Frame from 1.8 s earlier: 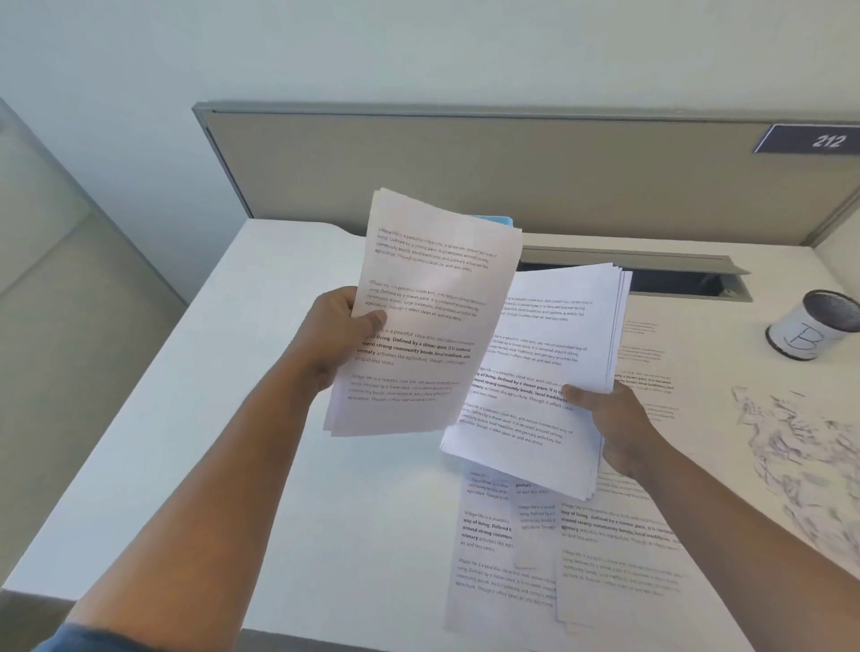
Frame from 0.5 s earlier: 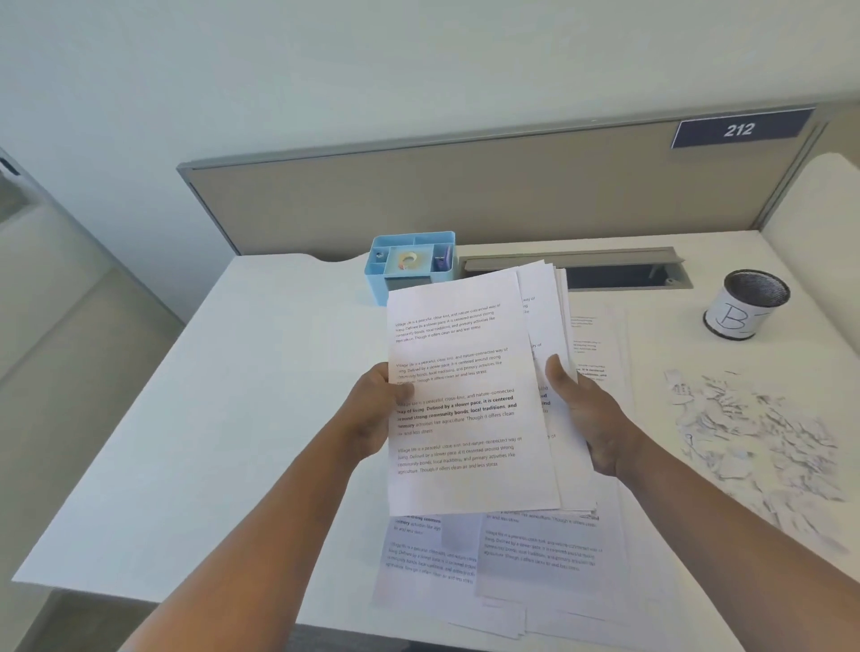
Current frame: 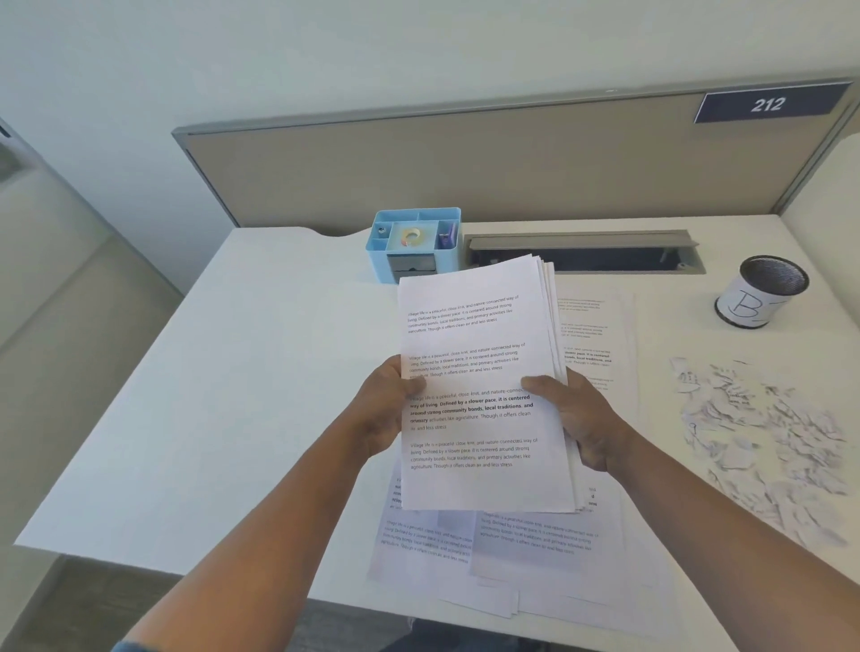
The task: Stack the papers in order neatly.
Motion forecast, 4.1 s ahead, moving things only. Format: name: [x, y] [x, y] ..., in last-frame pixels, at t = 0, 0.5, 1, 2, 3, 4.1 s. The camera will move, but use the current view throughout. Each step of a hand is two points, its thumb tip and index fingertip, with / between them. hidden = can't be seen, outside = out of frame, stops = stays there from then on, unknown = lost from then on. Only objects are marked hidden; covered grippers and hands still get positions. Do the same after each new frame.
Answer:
thick stack of printed papers: [484, 386] [481, 368] [478, 384] [482, 392] [438, 329] [451, 381]
left hand: [421, 387]/[432, 369] [415, 385]/[429, 359] [413, 402]/[436, 376] [434, 417]/[446, 392] [423, 374]/[419, 357] [362, 412]/[371, 392]
right hand: [522, 382]/[510, 375] [525, 390]/[515, 370] [510, 404]/[510, 381] [508, 421]/[506, 394] [485, 403]/[480, 380] [526, 400]/[519, 382]

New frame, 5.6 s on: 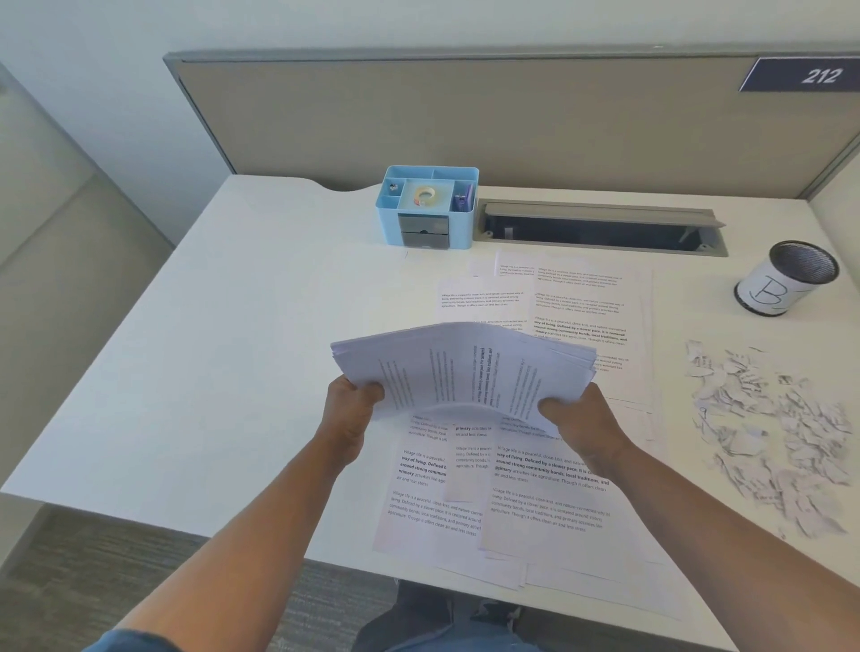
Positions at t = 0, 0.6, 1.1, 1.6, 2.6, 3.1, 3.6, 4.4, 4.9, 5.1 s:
thick stack of printed papers: [464, 375] [461, 376] [462, 364] [490, 343] [473, 390] [475, 367] [464, 349] stops
few printed sheets: [586, 327] [586, 327] [586, 327] [586, 327] [586, 327] [586, 327] [586, 327] [589, 317] [606, 287] [600, 282]
left hand: [382, 401]/[393, 378] [395, 404]/[396, 383] [384, 375]/[388, 363] [397, 354]/[379, 363] [421, 388]/[430, 372] [430, 378]/[438, 365] [428, 354]/[432, 342] stops
right hand: [544, 408]/[527, 388] [533, 413]/[522, 388] [530, 397]/[521, 379] [529, 405]/[525, 386] [531, 408]/[518, 398] [524, 388]/[515, 376] [604, 335]/[627, 323] [621, 338]/[636, 327] [663, 314]/[663, 329] [653, 310]/[643, 323]

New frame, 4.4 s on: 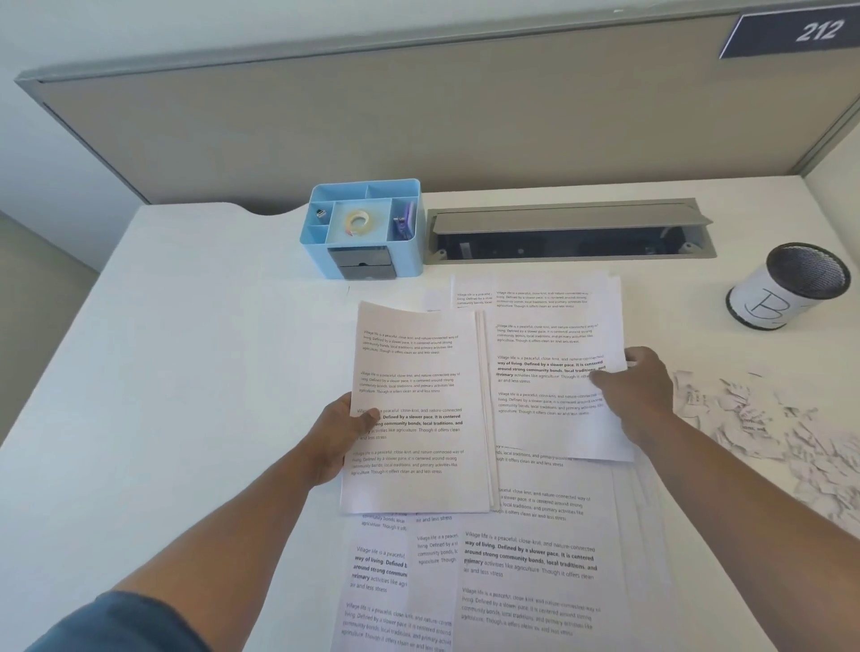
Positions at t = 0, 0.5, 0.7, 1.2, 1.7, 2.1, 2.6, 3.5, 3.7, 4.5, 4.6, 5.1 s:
thick stack of printed papers: [421, 407] [421, 405] [419, 406] [373, 405] [431, 442] [432, 440] [439, 452] [440, 460] [442, 458] [412, 400] [415, 397] [439, 396]
few printed sheets: [559, 366] [573, 338] [565, 335] [470, 403] [433, 443] hidden hidden hidden hidden hidden hidden hidden
left hand: [378, 416]/[382, 405] [377, 415]/[383, 403] [377, 416]/[383, 405] [375, 420]/[380, 398] [379, 475]/[392, 437] [363, 441]/[385, 430] [395, 469]/[397, 445] [399, 484]/[402, 442] [397, 473]/[401, 440] [391, 430]/[389, 403] [396, 437]/[392, 409] [322, 426]/[313, 405]
right hand: [600, 378]/[616, 362] [646, 354]/[647, 373] [633, 354]/[623, 369] [540, 397]/[531, 396] [487, 457]/[489, 400] [489, 461]/[491, 403] [479, 466]/[491, 416] [497, 468]/[492, 416] [496, 481]/[493, 417] [469, 481]/[468, 448] [475, 476]/[472, 441] [532, 436]/[523, 415]

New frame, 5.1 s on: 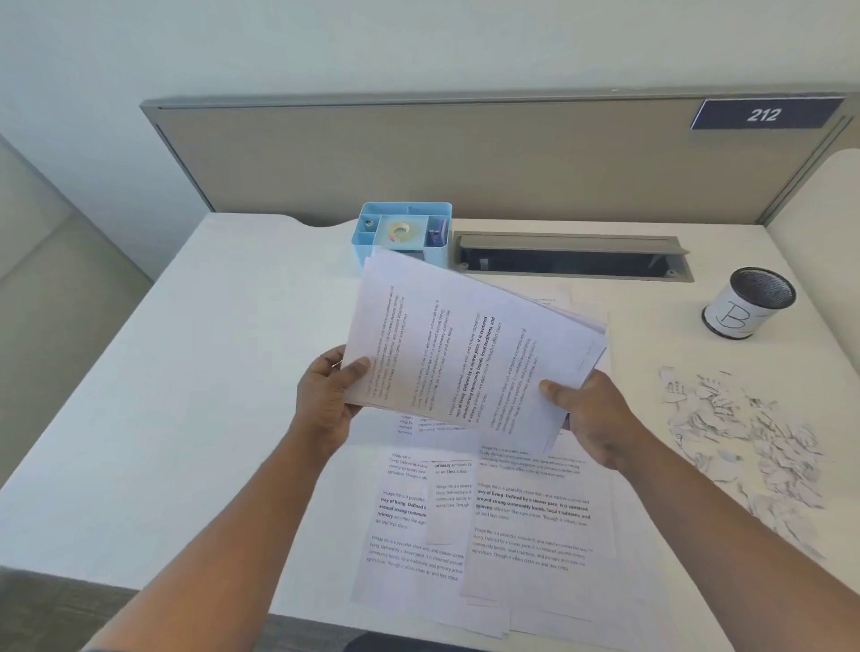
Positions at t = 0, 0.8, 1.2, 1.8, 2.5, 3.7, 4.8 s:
thick stack of printed papers: [468, 352] [467, 385] [465, 396] [464, 393] [461, 396] [461, 398] [473, 384]
left hand: [370, 372]/[363, 356] [374, 404]/[388, 375] [375, 406]/[388, 383] [381, 409]/[391, 388] [391, 419]/[392, 397] [395, 414]/[392, 399] [385, 379]/[348, 366]
right hand: [541, 386]/[534, 370] [535, 407]/[528, 388] [540, 423]/[528, 402] [538, 416]/[526, 398] [535, 425]/[520, 402] [528, 432]/[520, 409] [532, 419]/[524, 402]

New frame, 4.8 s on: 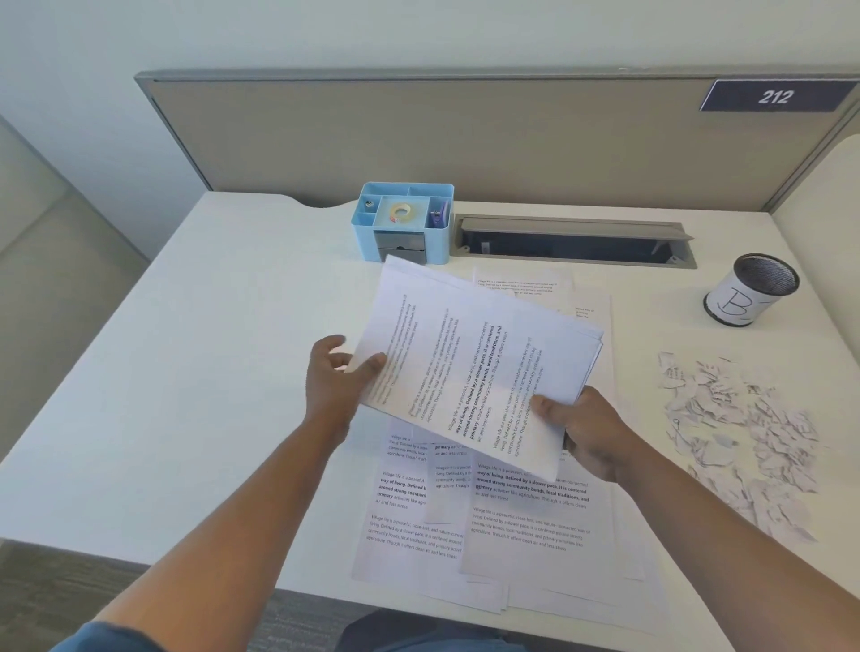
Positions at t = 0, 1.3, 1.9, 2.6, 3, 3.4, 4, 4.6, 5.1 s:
thick stack of printed papers: [473, 366] [477, 352] [481, 366] [479, 361] [483, 403] [513, 416] [516, 417] [531, 391] [537, 384]
left hand: [384, 359]/[347, 346] [419, 361]/[428, 343] [419, 386]/[441, 362] [427, 389]/[437, 372] [434, 423]/[439, 401] [396, 422]/[374, 403] [420, 390]/[406, 368] [430, 376]/[410, 364] [429, 364]/[409, 364]
right hand: [531, 401]/[524, 384] [521, 386]/[513, 362] [516, 401]/[511, 384] [512, 400]/[507, 386] [518, 418]/[510, 405] [541, 431]/[537, 416] [542, 434]/[542, 419] [561, 403]/[556, 389] [562, 395]/[555, 387]

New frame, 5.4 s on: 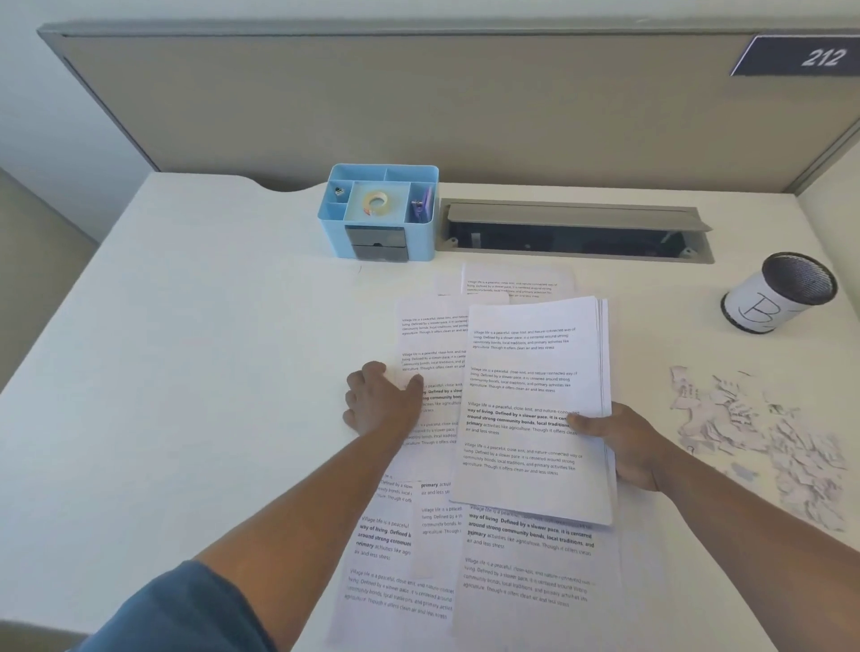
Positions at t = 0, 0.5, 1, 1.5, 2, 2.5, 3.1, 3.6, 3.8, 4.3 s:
thick stack of printed papers: [536, 406] [538, 406] [538, 405] [538, 403] [539, 404] [537, 404] [549, 406] [481, 409] [480, 410] [468, 361]
single printed sheet: [434, 380] [433, 385] [434, 386] [435, 384] [415, 372] [390, 351] [447, 403] hidden hidden hidden
left hand: [415, 376]/[383, 371] [405, 370]/[402, 375] [407, 363]/[402, 380] [405, 366]/[402, 383] [361, 356]/[371, 360] [330, 331]/[342, 338] [389, 380]/[404, 381] [405, 401]/[420, 379] [406, 410]/[428, 374] [401, 367]/[408, 347]
right hand: [564, 423]/[555, 409] [566, 421]/[556, 410] [566, 420]/[557, 409] [564, 422]/[558, 409] [566, 421]/[559, 409] [563, 420]/[556, 404] [537, 420]/[528, 397] [538, 382]/[519, 377] [528, 395]/[515, 384] [520, 382]/[512, 365]

